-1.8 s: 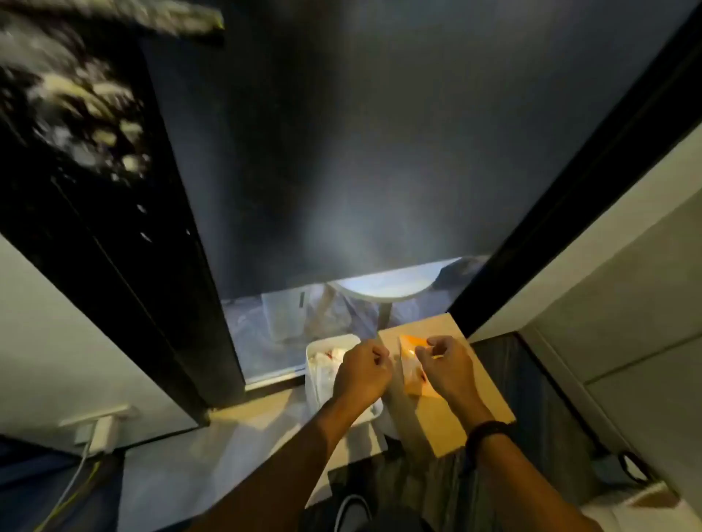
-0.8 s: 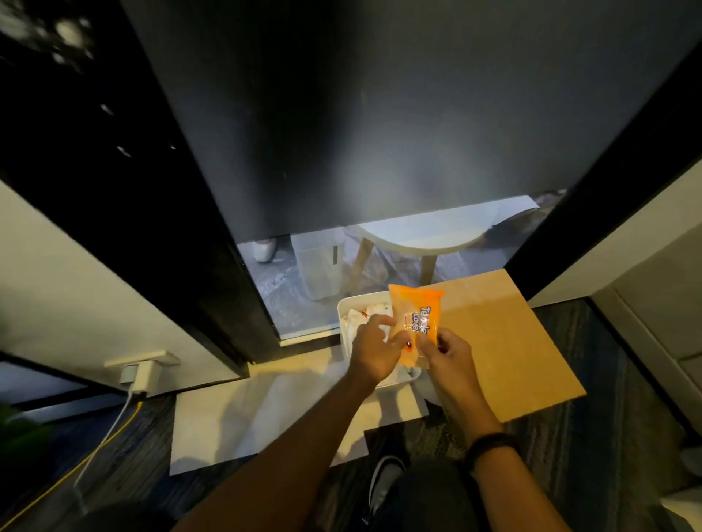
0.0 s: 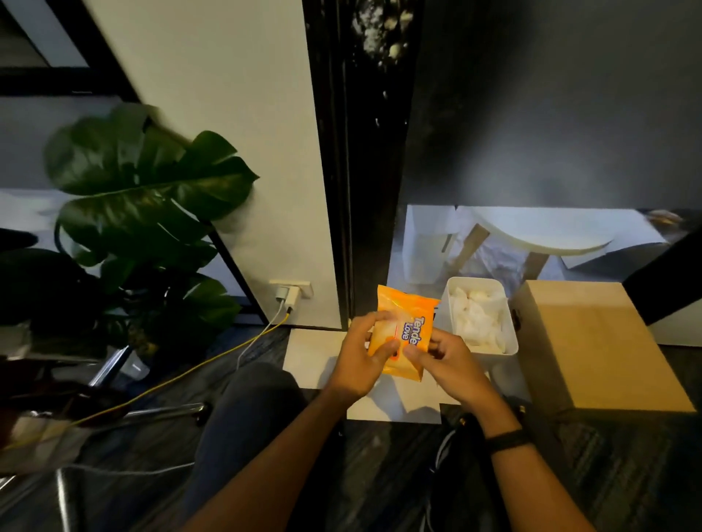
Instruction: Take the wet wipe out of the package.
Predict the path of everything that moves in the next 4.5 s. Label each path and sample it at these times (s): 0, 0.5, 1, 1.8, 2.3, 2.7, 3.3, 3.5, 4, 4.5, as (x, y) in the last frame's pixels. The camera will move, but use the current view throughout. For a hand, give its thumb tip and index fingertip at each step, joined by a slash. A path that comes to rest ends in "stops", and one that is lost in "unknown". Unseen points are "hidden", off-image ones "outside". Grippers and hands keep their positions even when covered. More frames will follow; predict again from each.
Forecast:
orange wet wipe package: (401, 331) (390, 325) (385, 322) (384, 320) (387, 321) (386, 315) (390, 315) (394, 313) (383, 316) (380, 320)
left hand: (400, 333)/(390, 310) (388, 335)/(390, 330) (384, 323)/(381, 337) (388, 328)/(376, 308) (391, 336)/(379, 312) (386, 322)/(379, 309) (387, 323)/(382, 316) (388, 320)/(388, 320) (367, 302)/(381, 314) (362, 307)/(376, 313)
right hand: (405, 343)/(402, 331) (409, 304)/(395, 317) (404, 303)/(392, 318) (385, 322)/(389, 319) (386, 323)/(398, 326) (387, 319)/(396, 319) (395, 313)/(398, 320) (407, 309)/(406, 317) (387, 311)/(390, 314) (391, 307)/(389, 314)

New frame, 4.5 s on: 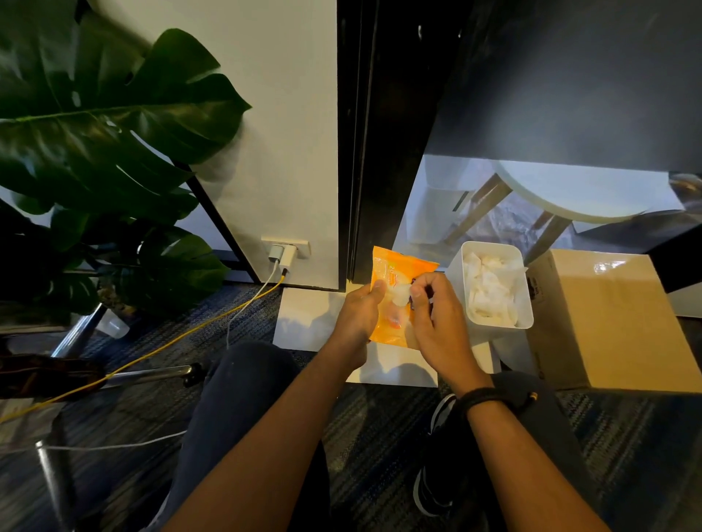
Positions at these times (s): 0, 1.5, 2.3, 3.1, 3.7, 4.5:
white wet wipe: hidden (399, 293) (411, 289) (409, 287) (412, 287) (434, 279)
left hand: (377, 279)/(392, 286) (380, 287)/(392, 307) (396, 281)/(399, 292) (394, 280)/(394, 292) (398, 285)/(400, 293) (403, 282)/(405, 289)
right hand: (415, 283)/(411, 290) (413, 283)/(410, 289) (424, 281)/(420, 282) (422, 279)/(421, 278) (427, 275)/(426, 275) (448, 270)/(444, 267)

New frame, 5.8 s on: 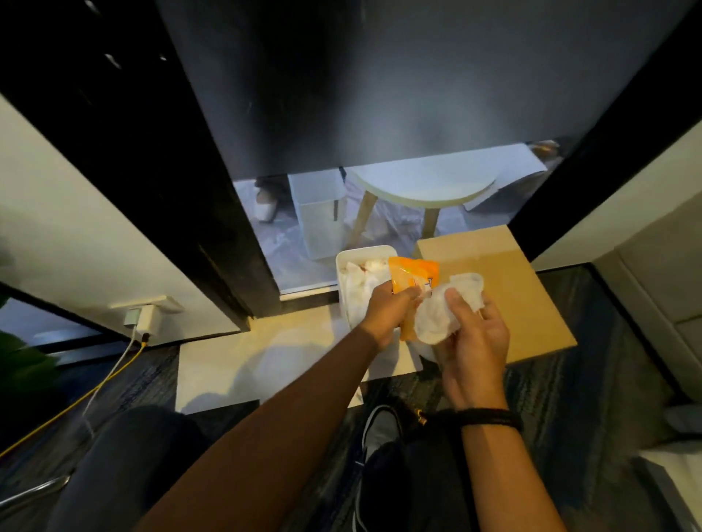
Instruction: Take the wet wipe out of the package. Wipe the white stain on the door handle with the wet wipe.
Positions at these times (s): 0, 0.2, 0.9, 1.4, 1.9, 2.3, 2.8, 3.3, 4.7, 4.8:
orange wet wipe package: (414, 289) (445, 274) (476, 276) (473, 261) stops
white wet wipe: (445, 308) (477, 313) (505, 320) (490, 309) (438, 225) outside hidden hidden hidden hidden
left hand: (418, 292)/(421, 292) (450, 277)/(446, 270) (479, 297)/(460, 256) (474, 273)/(447, 261) (432, 213)/(429, 205) outside unknown
right hand: (448, 292)/(456, 282) (487, 298)/(494, 286) (531, 303)/(514, 295) (501, 294)/(495, 286) (478, 198)/(445, 206) outside unknown

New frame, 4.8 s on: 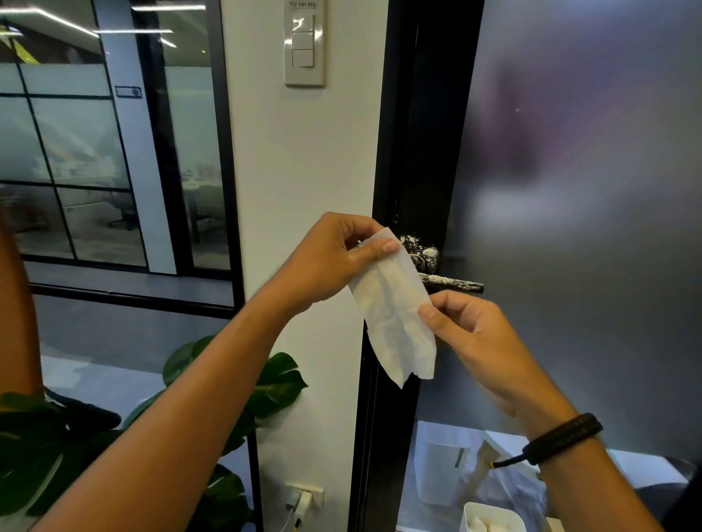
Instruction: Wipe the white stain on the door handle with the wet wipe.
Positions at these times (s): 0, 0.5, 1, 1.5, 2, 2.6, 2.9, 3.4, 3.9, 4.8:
white wet wipe: (395, 309) (408, 308) (436, 302) (443, 278) (448, 246) (402, 268) (412, 279) (440, 283) (466, 287) (419, 272)
left hand: (392, 238)/(396, 248) (382, 250)/(385, 258) (451, 341)/(452, 320) (420, 268)/(421, 273) (401, 235)/(395, 224) (386, 226)/(398, 208) (385, 225)/(396, 217) (386, 224)/(396, 217) (387, 223)/(395, 222) (387, 225)/(394, 226)
right hand: (425, 310)/(412, 314) (434, 315)/(428, 314) (448, 284)/(433, 291) (466, 260)/(452, 256) (458, 237)/(443, 244) (400, 264)/(428, 278) (412, 280)/(411, 278) (440, 281)/(437, 278) (472, 280)/(468, 282) (416, 258)/(418, 257)

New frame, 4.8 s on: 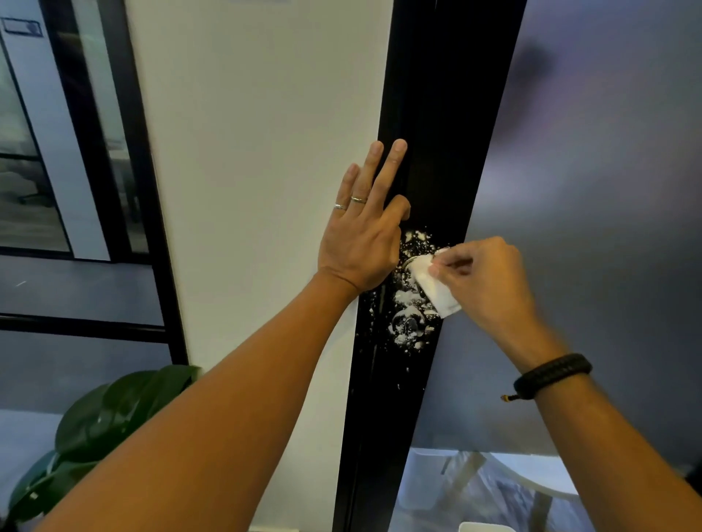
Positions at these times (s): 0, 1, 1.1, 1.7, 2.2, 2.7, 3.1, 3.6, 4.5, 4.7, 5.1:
white wet wipe: (434, 284) (413, 261) (423, 267) (443, 264) (388, 314) (398, 300) (411, 301) (413, 308) (401, 314) (430, 320) (422, 336)
right hand: (431, 265)/(432, 262) (422, 263)/(423, 267) (424, 257)/(432, 269) (448, 251)/(450, 250) (403, 304)/(407, 301) (416, 289)/(418, 301) (426, 293)/(434, 286) (434, 303)/(436, 306) (410, 302)/(416, 301) (439, 305)/(445, 301) (426, 331)/(427, 318)

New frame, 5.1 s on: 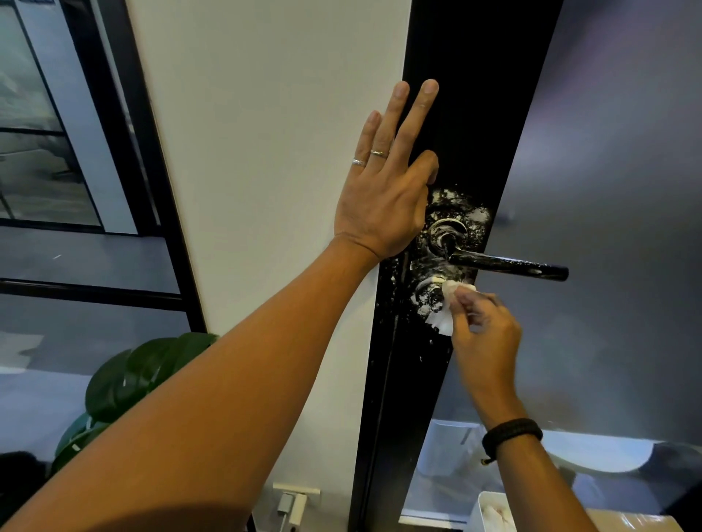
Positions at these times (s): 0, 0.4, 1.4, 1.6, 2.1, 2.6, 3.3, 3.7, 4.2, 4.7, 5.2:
white wet wipe: (449, 306) (427, 278) (484, 209) (472, 224) (443, 204) (475, 209) (426, 286) (448, 289) (422, 323) (406, 305) (404, 318)
left hand: (417, 173)/(423, 178) (420, 170)/(424, 176) (411, 163)/(424, 155) (410, 166)/(424, 157) (409, 168)/(423, 160) (410, 169)/(424, 163) (410, 171)/(424, 166) stops
right hand: (454, 300)/(455, 287) (460, 304)/(422, 283) (499, 205)/(492, 198) (488, 224)/(479, 226) (449, 210)/(442, 202) (489, 204)/(481, 200) (413, 284)/(420, 274) (459, 283)/(456, 276) (435, 315)/(439, 314) (417, 304)/(422, 301) (415, 311)/(422, 316)

